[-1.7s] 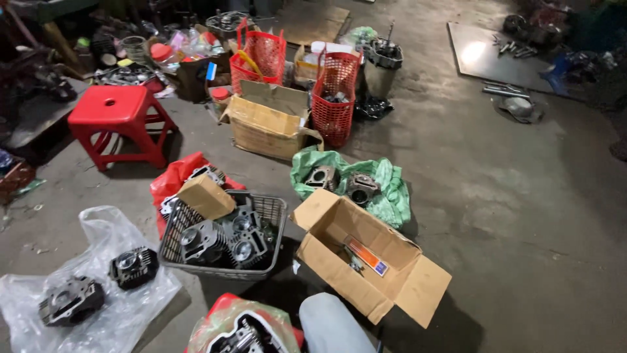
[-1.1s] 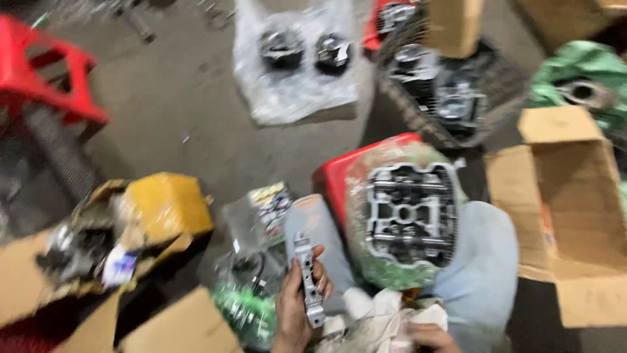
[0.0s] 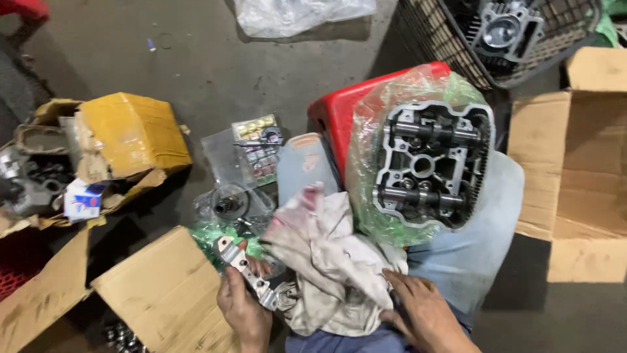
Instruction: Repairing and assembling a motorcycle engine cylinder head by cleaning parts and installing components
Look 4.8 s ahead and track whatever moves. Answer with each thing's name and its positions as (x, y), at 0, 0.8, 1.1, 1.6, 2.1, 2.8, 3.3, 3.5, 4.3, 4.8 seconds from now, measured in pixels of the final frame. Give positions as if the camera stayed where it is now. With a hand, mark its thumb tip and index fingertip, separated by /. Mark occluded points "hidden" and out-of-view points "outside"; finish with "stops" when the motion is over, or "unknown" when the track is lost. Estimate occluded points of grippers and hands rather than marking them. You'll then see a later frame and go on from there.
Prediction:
narrow silver camshaft holder: (248, 274) (306, 279) (307, 276) (301, 258) (302, 260) (308, 275) (316, 272) (316, 282) (318, 315) (236, 281)
stained white rag: (333, 265) (350, 270) (339, 273) (338, 270) (328, 271) (335, 269) (334, 269) (330, 269) (357, 274) (352, 276)
left hand: (234, 267)/(247, 245) (297, 269)/(309, 244) (293, 264)/(317, 261) (290, 259)/(311, 246) (290, 264)/(309, 249) (297, 267)/(314, 254) (310, 273)/(324, 259) (304, 270)/(326, 265) (311, 291)/(321, 283) (221, 271)/(245, 253)
right hand: (382, 312)/(384, 273) (351, 299)/(348, 270) (332, 278)/(323, 265) (331, 290)/(324, 292) (330, 291)/(323, 287) (347, 279)/(344, 273) (328, 271)/(325, 250) (328, 271)/(327, 231) (326, 262)/(321, 246) (336, 308)/(332, 292)

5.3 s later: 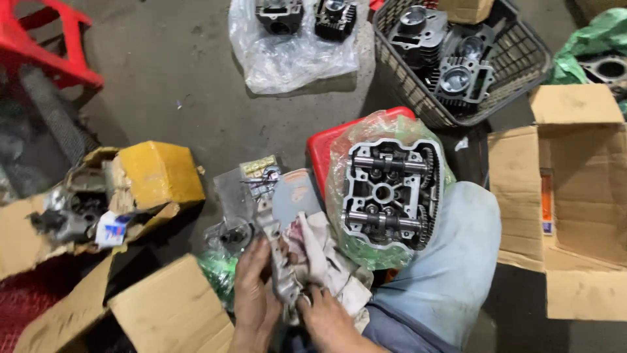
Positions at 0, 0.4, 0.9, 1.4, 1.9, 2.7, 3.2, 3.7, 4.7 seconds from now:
narrow silver camshaft holder: (278, 257) (288, 249) (361, 265) (364, 268) (367, 274) (355, 289) (373, 255) (379, 236) (391, 195)
stained white rag: (328, 270) (323, 302) stops
left hand: (264, 244)/(275, 231) (278, 239)/(289, 229) (342, 275)/(347, 243) (347, 278)/(333, 226) (330, 270)/(332, 243) (330, 289)/(328, 265) (330, 235)/(336, 222) (367, 201)/(375, 183) (370, 161)/(400, 143)
right hand: (307, 315)/(300, 298) (294, 347)/(287, 341) (377, 299)/(391, 256) (398, 298)/(408, 274) (400, 303)/(411, 280) (382, 318)/(385, 294) (404, 292)/(398, 267) (433, 266)/(435, 250) (384, 250)/(402, 228)

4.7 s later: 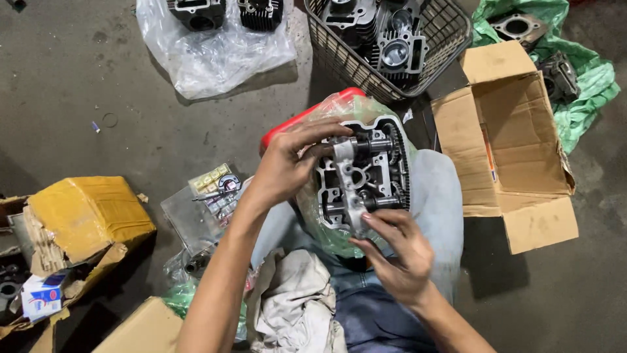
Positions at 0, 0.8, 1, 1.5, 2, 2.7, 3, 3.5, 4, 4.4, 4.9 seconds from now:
narrow silver camshaft holder: (349, 186) (338, 179) (338, 177) (336, 179) (339, 177) (336, 180) (344, 177) (344, 177) (343, 186) (338, 177) (338, 178)
left hand: (321, 155)/(346, 132) (328, 151)/(340, 133) (326, 156)/(336, 132) (336, 229)/(337, 128) (331, 228)/(346, 132) (340, 231)/(343, 135) (338, 250)/(294, 162) (348, 238)/(321, 193) (342, 228)/(325, 196) (351, 224)/(340, 203) (349, 222)/(342, 209)
right hand: (353, 242)/(366, 218) (336, 220)/(343, 206) (337, 218)/(342, 203) (403, 239)/(405, 226) (442, 227)/(442, 221) (440, 222)/(440, 217) (458, 219)/(462, 208) (353, 225)/(340, 141) (358, 223)/(327, 147) (344, 156)/(335, 131) (331, 151)/(337, 136)

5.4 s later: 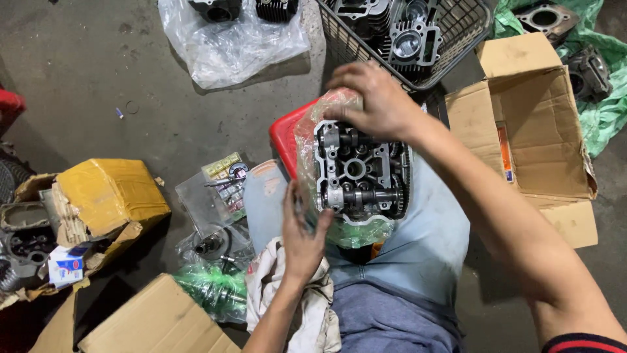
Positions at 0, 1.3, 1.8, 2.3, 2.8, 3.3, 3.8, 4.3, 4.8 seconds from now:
narrow silver camshaft holder: (332, 167) (327, 140) (325, 137) (327, 136) (317, 144) (318, 148) (339, 128) (309, 148) (347, 127)
twin-cam cylinder head: (362, 170) (352, 164) (351, 161) (352, 162) (349, 167) (350, 168) (356, 159) (343, 168) (365, 160)
left hand: (333, 213)/(293, 182) (308, 158)/(307, 150) (307, 157)/(308, 151) (307, 157)/(307, 151) (303, 162)/(302, 152) (305, 164)/(304, 157) (316, 180)/(304, 164) (296, 167)/(294, 149) (286, 190)/(295, 172)
right hand: (325, 115)/(331, 92) (344, 123)/(348, 112) (357, 110)/(356, 111) (354, 112)/(353, 111) (290, 91)/(294, 56) (286, 90)/(290, 44) (233, 144)/(223, 91) (284, 100)/(282, 53) (238, 152)/(227, 98)

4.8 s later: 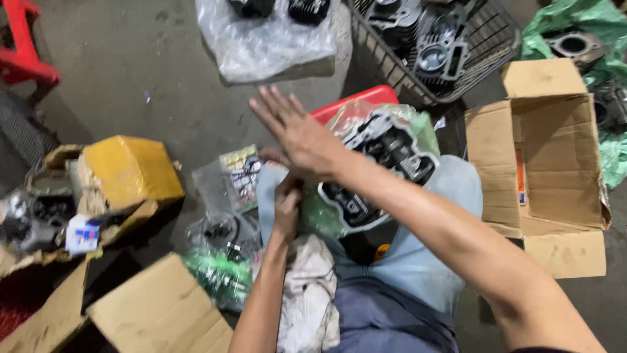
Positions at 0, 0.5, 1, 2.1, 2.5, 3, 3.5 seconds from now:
narrow silver camshaft holder: (362, 137) (341, 151) (328, 157) (331, 157) (325, 168) (335, 155) (339, 155)
twin-cam cylinder head: (377, 172) (362, 178) (357, 181) (360, 182) (369, 177) (363, 178) (363, 179)
left hand: (298, 193)/(308, 177) (318, 172)/(312, 160) (312, 175)/(312, 165) (317, 172)/(315, 162) (306, 177)/(314, 168) (320, 173)/(315, 158) (322, 173)/(321, 161)
right hand: (258, 152)/(252, 101) (345, 43)/outside (306, 97)/(310, 52) (309, 100)/(318, 50) (270, 128)/(266, 74) (304, 86)/(306, 43) (331, 93)/(333, 58)

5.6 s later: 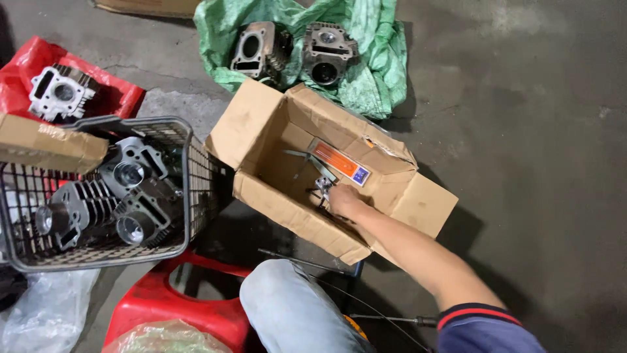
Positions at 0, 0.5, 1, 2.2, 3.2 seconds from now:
wide silver camshaft holder: (324, 188) (324, 208) outside outside outside
right hand: (334, 209)/(338, 206) (344, 211)/(348, 230) outside outside outside

